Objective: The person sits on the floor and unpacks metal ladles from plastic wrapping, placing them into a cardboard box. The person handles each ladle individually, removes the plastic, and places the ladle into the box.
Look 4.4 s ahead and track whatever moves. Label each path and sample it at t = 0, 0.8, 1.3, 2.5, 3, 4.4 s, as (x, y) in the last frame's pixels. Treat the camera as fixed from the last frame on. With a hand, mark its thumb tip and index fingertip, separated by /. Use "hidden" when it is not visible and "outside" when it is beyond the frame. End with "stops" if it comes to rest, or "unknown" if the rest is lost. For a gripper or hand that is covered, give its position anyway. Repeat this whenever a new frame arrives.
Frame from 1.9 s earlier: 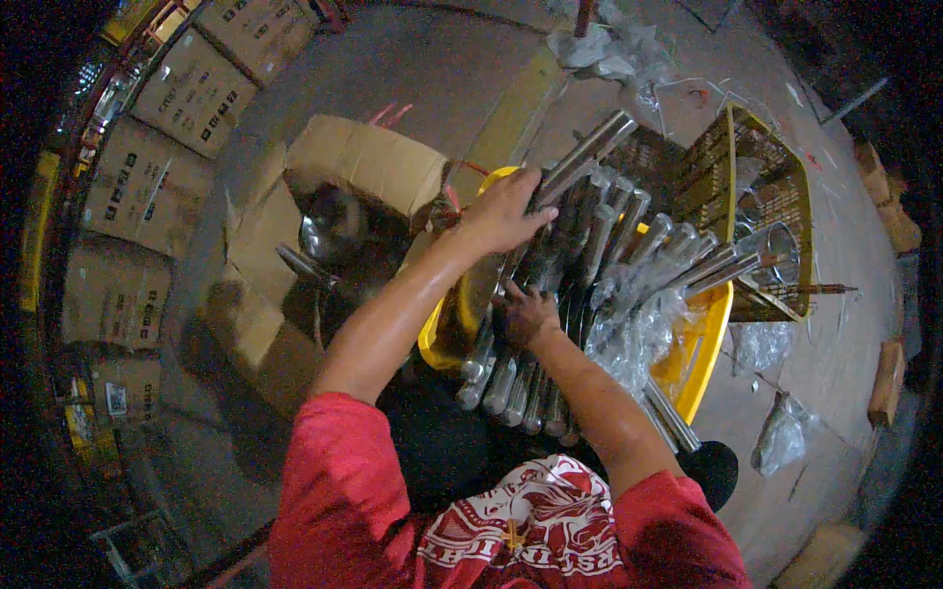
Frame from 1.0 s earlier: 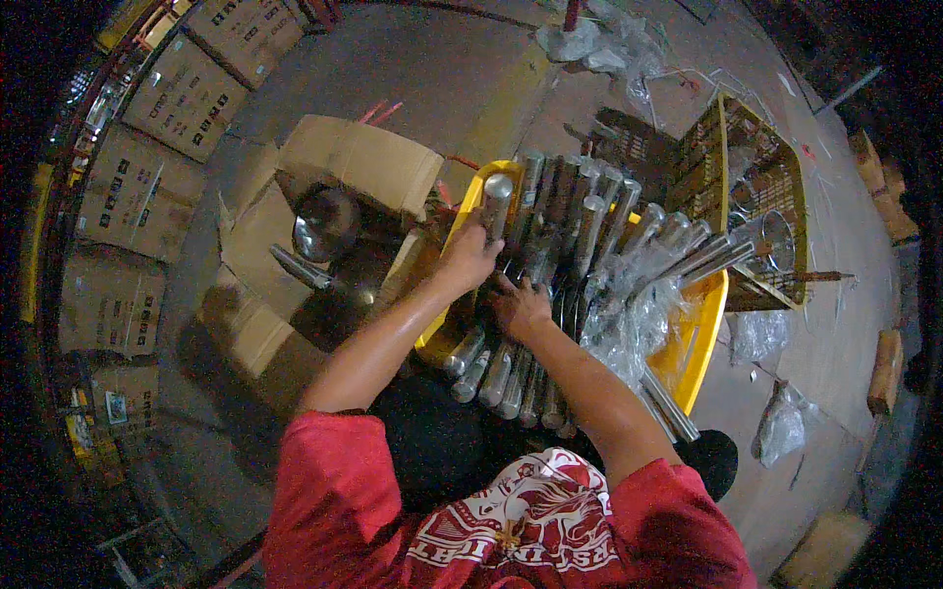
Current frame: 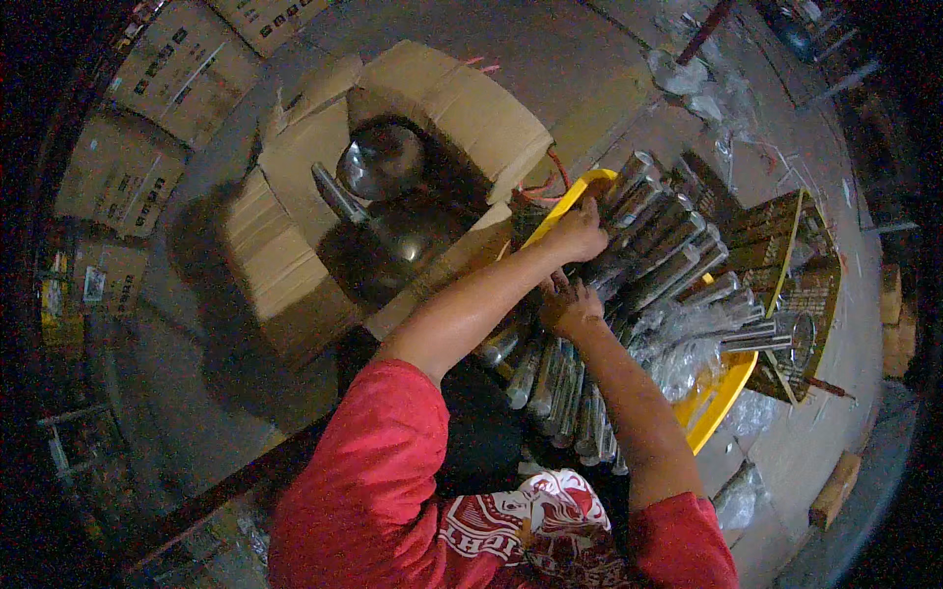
large steel ladle: (597, 218) (580, 239) stops
large steel ladle: (376, 228) (372, 232) (379, 197) (343, 195) (464, 276) (536, 360)
left hand: (602, 233)/(582, 198) (370, 240)/(358, 239) (375, 212)/(375, 205) (339, 199)/(323, 156) (451, 281)/(442, 226) (534, 395)/(542, 403)
right hand: (539, 309)/(540, 282) (546, 306)/(546, 280) (541, 294)/(548, 271) (549, 294)/(544, 272) (559, 301)/(546, 273) (544, 293)/(538, 263)

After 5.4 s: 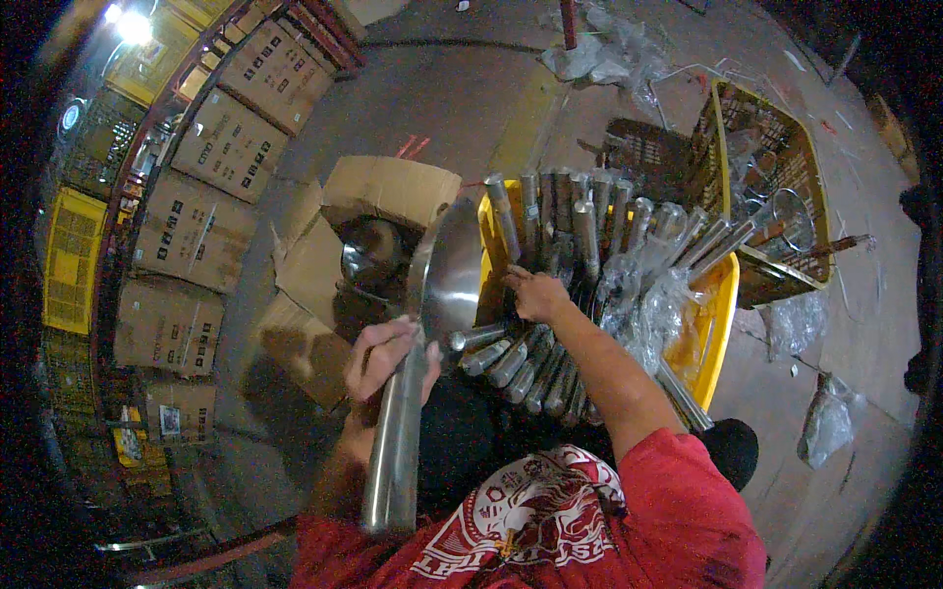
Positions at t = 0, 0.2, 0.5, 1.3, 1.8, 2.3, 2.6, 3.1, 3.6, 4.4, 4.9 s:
large steel ladle: (420, 324) (442, 299) (446, 282) (471, 266) (481, 249) (492, 234) (492, 242) (482, 247) (475, 295) (494, 335) (473, 326)
left hand: (434, 346)/(414, 334) (443, 318)/(429, 303) (447, 279)/(430, 262) (485, 289)/(471, 245) (497, 265)/(478, 243) (494, 259)/(491, 221) (524, 252)/(496, 225) (531, 210)/(517, 194) (501, 281)/(488, 267) (490, 316)/(493, 306) (489, 325)/(482, 324)
right hand: (521, 306)/(508, 282) (521, 307)/(508, 281) (522, 303)/(508, 278) (527, 299)/(511, 275) (530, 289)/(521, 271) (519, 217)/(534, 190) (470, 322)/(492, 286) (468, 349)/(470, 331) (488, 352)/(490, 325) (481, 358)/(488, 302) (640, 385)/(660, 358)

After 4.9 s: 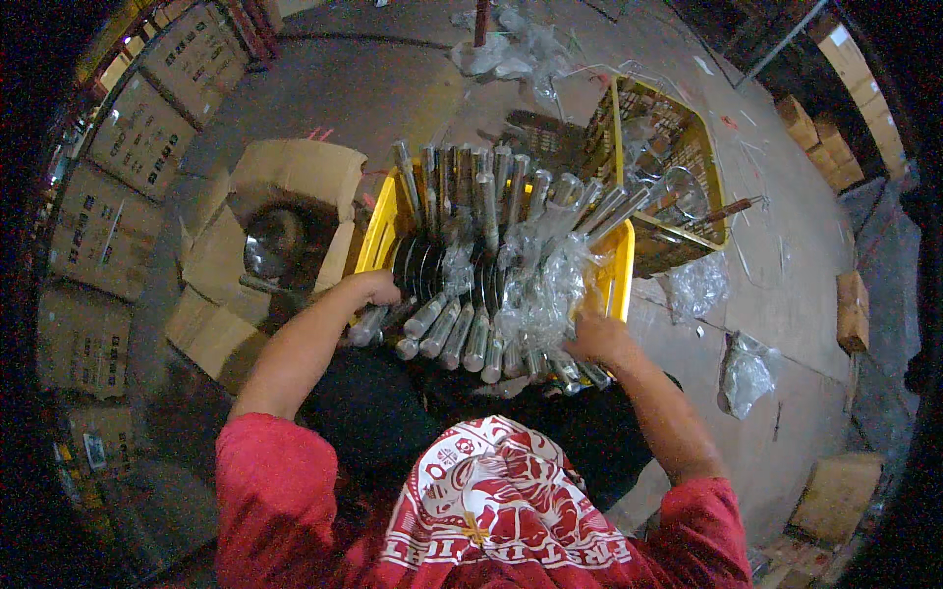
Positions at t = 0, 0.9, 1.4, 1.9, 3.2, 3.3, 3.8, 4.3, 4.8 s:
large steel ladle: (380, 306) (402, 303) (406, 330) (433, 331) (408, 318) stops
large steel ladle: (287, 294) (287, 294) (287, 294) (287, 294) (292, 299) (289, 294) (220, 270) (291, 163) (387, 186)
left hand: (396, 304)/(389, 304) (414, 286)/(403, 262) (419, 306)/(403, 281) (443, 302)/(424, 280) (299, 295)/(291, 293) (296, 299)/(289, 299) (224, 305)/(215, 296) (260, 217)/(257, 180) (378, 206)/(363, 177)
right hand: (552, 343)/(567, 318) (568, 322)/(571, 309) (398, 163)/(398, 136) (431, 160)/(423, 146) (413, 288)/(414, 279) (415, 289)/(415, 279) (421, 287)/(420, 278) (418, 288)/(418, 279) (404, 281)/(408, 282)

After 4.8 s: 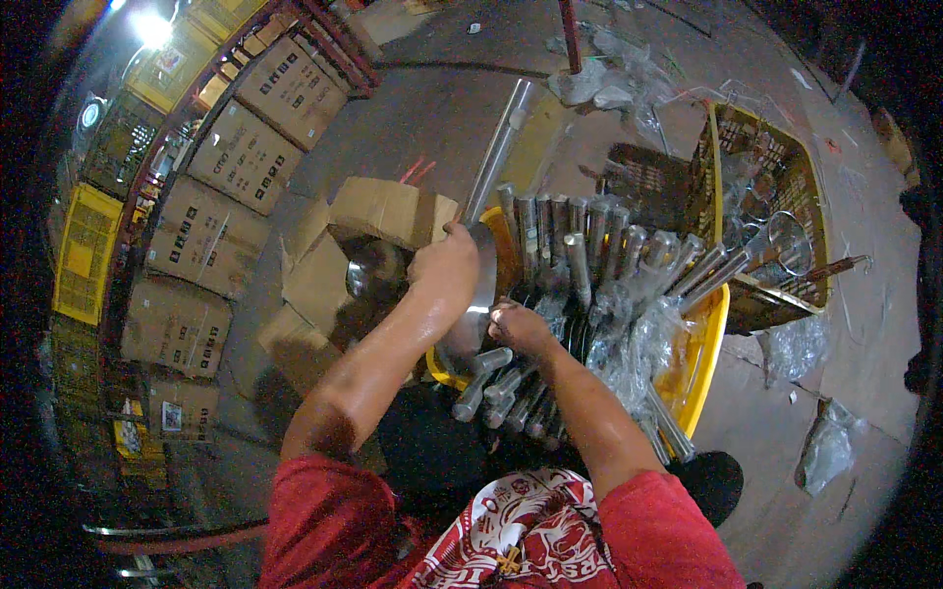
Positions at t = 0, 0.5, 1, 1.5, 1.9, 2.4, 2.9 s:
large steel ladle: (464, 243) (480, 253) (496, 287) (497, 264) stops
smaller shiny steel ladle: (373, 272) (373, 272) (373, 272) (373, 272) (373, 272) (376, 274) (348, 253)
left hand: (459, 260)/(445, 229) (492, 266)/(484, 251) (496, 299)/(474, 274) (469, 233)/(459, 223) (397, 304)/(392, 298) (415, 278)/(413, 272) (366, 261)/(351, 257)
right hand: (492, 327)/(497, 327) (500, 325)/(503, 321) (496, 328)/(497, 313) (502, 333)/(504, 323) (499, 337)/(497, 318) (499, 345)/(501, 327) (514, 333)/(517, 322)

